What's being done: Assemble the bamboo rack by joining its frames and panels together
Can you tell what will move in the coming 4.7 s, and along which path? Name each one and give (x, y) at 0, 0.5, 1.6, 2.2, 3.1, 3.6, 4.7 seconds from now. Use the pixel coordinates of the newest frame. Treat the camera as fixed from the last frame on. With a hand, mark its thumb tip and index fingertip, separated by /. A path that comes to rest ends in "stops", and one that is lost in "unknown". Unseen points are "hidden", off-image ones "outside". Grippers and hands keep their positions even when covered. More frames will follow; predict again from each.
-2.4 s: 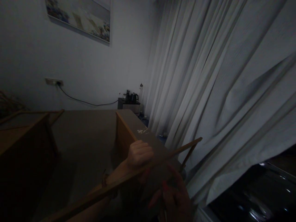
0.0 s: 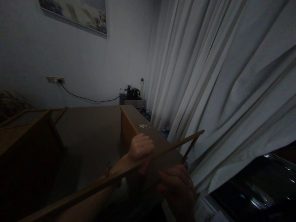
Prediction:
small metal hex key: (158, 176) (163, 178) (159, 172) (185, 185) (160, 171) hidden (161, 171)
left hand: (153, 160)/(152, 156) (154, 150)/(149, 153) unknown
right hand: (161, 184)/(159, 177) (170, 169)/(165, 164) (162, 186)/(162, 178) (172, 175)/(163, 179) (168, 176)/(161, 185) (169, 171)/(162, 181) (171, 169)/(170, 184)

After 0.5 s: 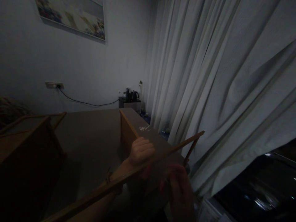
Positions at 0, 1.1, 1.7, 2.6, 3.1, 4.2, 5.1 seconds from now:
small metal hex key: (166, 183) (161, 177) (188, 189) (162, 176) hidden (162, 175) (161, 174)
right hand: (172, 173)/(167, 167) (164, 191)/(164, 182) (174, 179)/(165, 183) (170, 180)/(163, 190) (171, 175)/(165, 185) (173, 173)/(173, 189) (168, 179)/(165, 188)

